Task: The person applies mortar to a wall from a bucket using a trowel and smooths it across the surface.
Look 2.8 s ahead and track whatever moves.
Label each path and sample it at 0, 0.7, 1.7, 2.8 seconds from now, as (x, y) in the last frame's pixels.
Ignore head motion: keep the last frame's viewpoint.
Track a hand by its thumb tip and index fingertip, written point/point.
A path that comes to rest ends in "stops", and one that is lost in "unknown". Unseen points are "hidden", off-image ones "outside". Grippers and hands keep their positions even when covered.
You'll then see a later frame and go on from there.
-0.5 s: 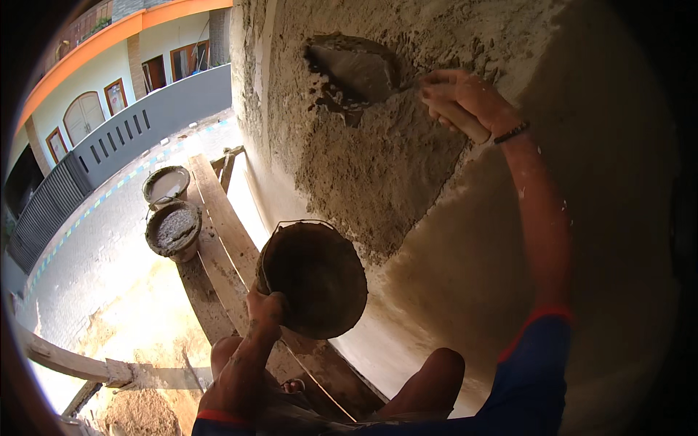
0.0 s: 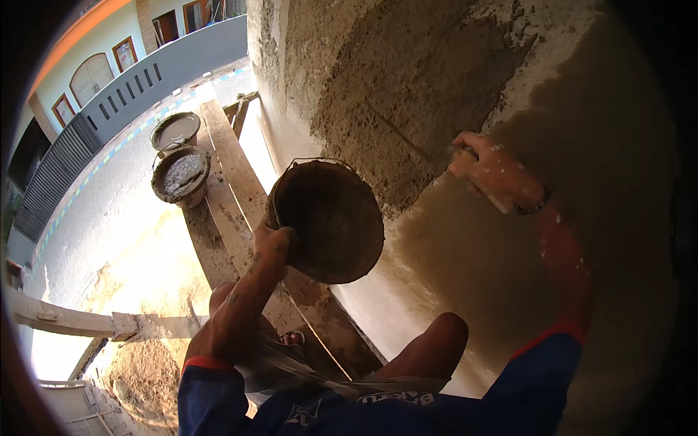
black mortar bucket with wire handle: (325, 221) (278, 269) (279, 274) (275, 278)
mortar trowel with wooden handle: (425, 153) (304, 265) (285, 290) (308, 281)
left hand: (283, 232)/(280, 220) (249, 277)/(250, 263) (256, 267)/(262, 253) (257, 283)/(247, 268)
right hand: (445, 159)/(447, 139) (318, 273)/(316, 270) (307, 299)/(306, 297) (330, 286)/(331, 286)

